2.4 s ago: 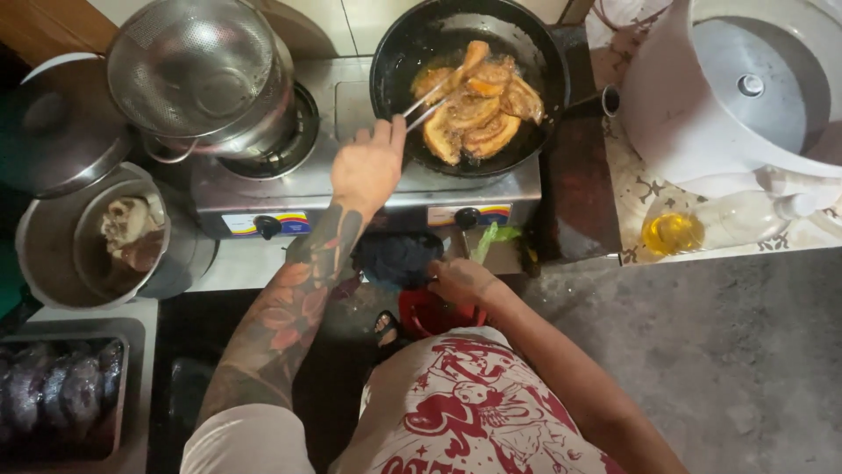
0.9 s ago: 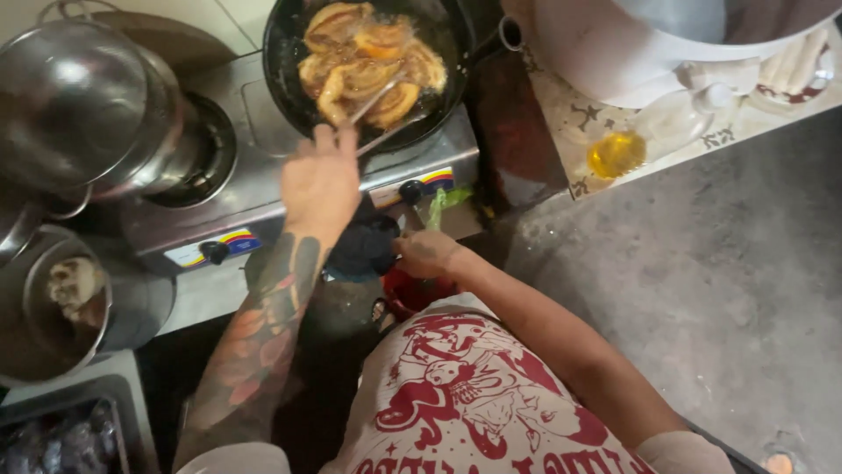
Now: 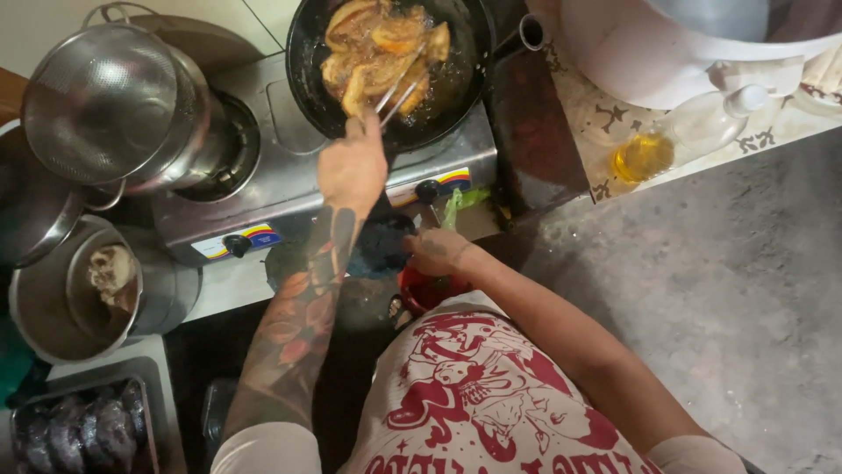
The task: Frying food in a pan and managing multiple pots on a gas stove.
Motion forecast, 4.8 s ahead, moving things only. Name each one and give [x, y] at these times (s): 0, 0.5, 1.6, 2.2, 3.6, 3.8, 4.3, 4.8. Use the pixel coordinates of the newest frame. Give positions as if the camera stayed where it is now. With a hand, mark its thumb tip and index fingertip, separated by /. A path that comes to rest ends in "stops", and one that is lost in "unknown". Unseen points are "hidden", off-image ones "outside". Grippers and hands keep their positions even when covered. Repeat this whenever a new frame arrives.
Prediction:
metal tongs: [399, 90] [396, 102] [303, 99] [326, 73] [363, 95] [374, 92] [317, 47] [312, 86]
golden pork belly slices: [383, 58] [383, 60] [382, 78] [383, 71] [387, 70] [390, 67] [390, 68] [393, 78]
left hand: [371, 142]/[369, 112] [373, 150]/[365, 117] [302, 144]/[288, 136] [304, 117]/[299, 87] [332, 131]/[328, 90] [342, 130]/[341, 89] [291, 93]/[287, 74] [279, 129]/[283, 116]

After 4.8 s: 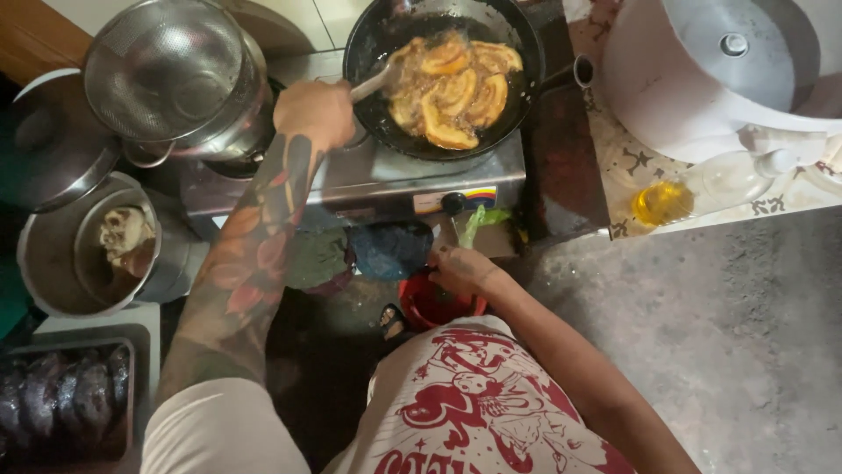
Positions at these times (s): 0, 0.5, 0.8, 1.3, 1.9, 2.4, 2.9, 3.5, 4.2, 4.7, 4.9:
metal tongs: [371, 84] [444, 74] [438, 62] [372, 74] [414, 42] [392, 40] [373, 134] [383, 153] [371, 150] [186, 112] [180, 98]
left hand: [333, 118]/[337, 107] [404, 105]/[418, 64] [418, 90]/[404, 68] [344, 104]/[337, 117] [386, 83]/[377, 66] [370, 86]/[359, 67] [362, 178]/[339, 160] [375, 207]/[350, 185] [366, 214]/[340, 191] [191, 147]/[152, 150] [186, 126]/[138, 122]
right hand: [432, 274]/[430, 266] [430, 272]/[426, 271] [437, 271]/[432, 262] [431, 269]/[425, 267] [423, 274]/[423, 272] [429, 272]/[427, 272] [417, 282]/[423, 268] [410, 281]/[416, 270] [413, 277]/[420, 267] [410, 277]/[412, 277] [411, 281]/[411, 276]

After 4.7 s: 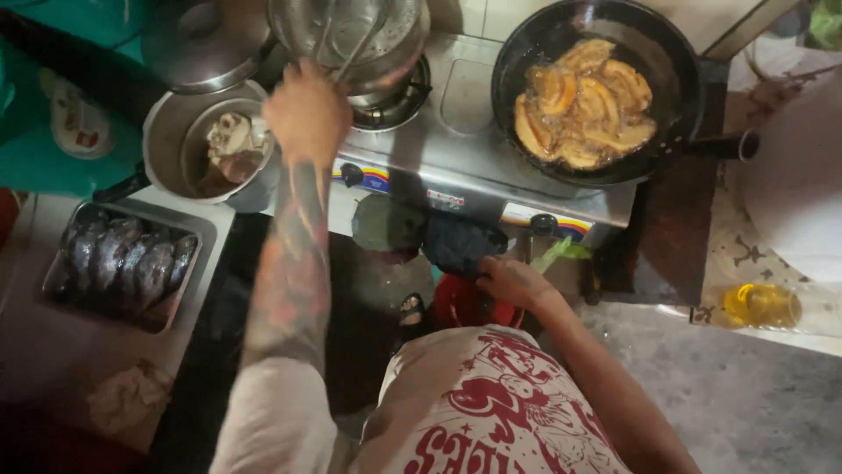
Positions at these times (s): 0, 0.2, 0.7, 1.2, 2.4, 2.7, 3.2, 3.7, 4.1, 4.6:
metal tongs: [342, 50] [340, 35] [333, 35] stops
brown and white plate of spring rolls: hidden hidden hidden outside outside outside outside outside [711, 389] [695, 258]
left hand: [346, 83]/[312, 74] [345, 62]/[308, 45] [481, 205]/[480, 208] [531, 225]/[533, 168] [599, 280]/[598, 269] [644, 288]/[639, 277] [626, 295]/[623, 286] [588, 289]/[588, 283] [532, 279]/[535, 273] [500, 278]/[501, 267]
right hand: [482, 279]/[481, 279] [476, 282]/[476, 278] [483, 216]/[478, 215] [537, 196]/[502, 165] outside outside outside outside [686, 437]/[700, 434] [697, 298]/[702, 296]

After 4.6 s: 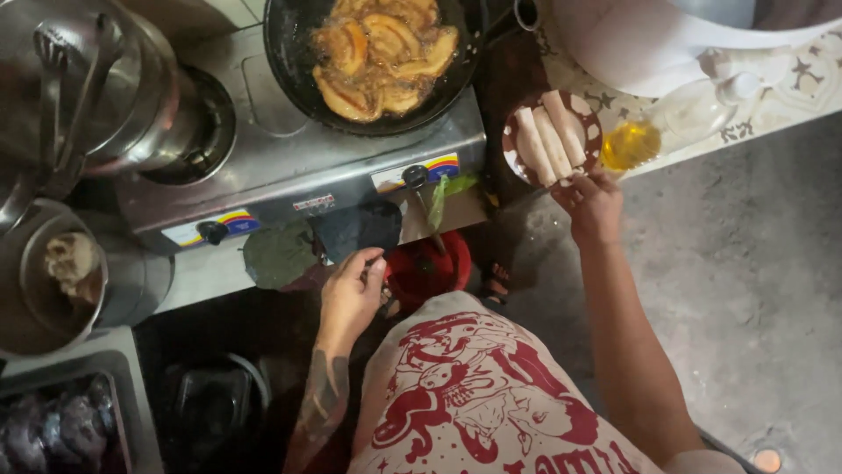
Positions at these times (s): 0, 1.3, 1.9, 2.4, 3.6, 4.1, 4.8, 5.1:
left hand: [381, 263]/[380, 251] [316, 270]/[310, 257] [315, 276]/[292, 264] [303, 248]/[294, 253] [308, 242]/[294, 254] [307, 248]/[296, 254] [311, 254]/[303, 260] [312, 259]/[307, 260]
right hand: [572, 173]/[577, 167] [345, 274]/[346, 258] [355, 241]/[351, 237] [360, 238]/[363, 238] [364, 238]/[369, 236] [366, 249]/[369, 247] [362, 270]/[362, 245] [360, 270]/[360, 256]

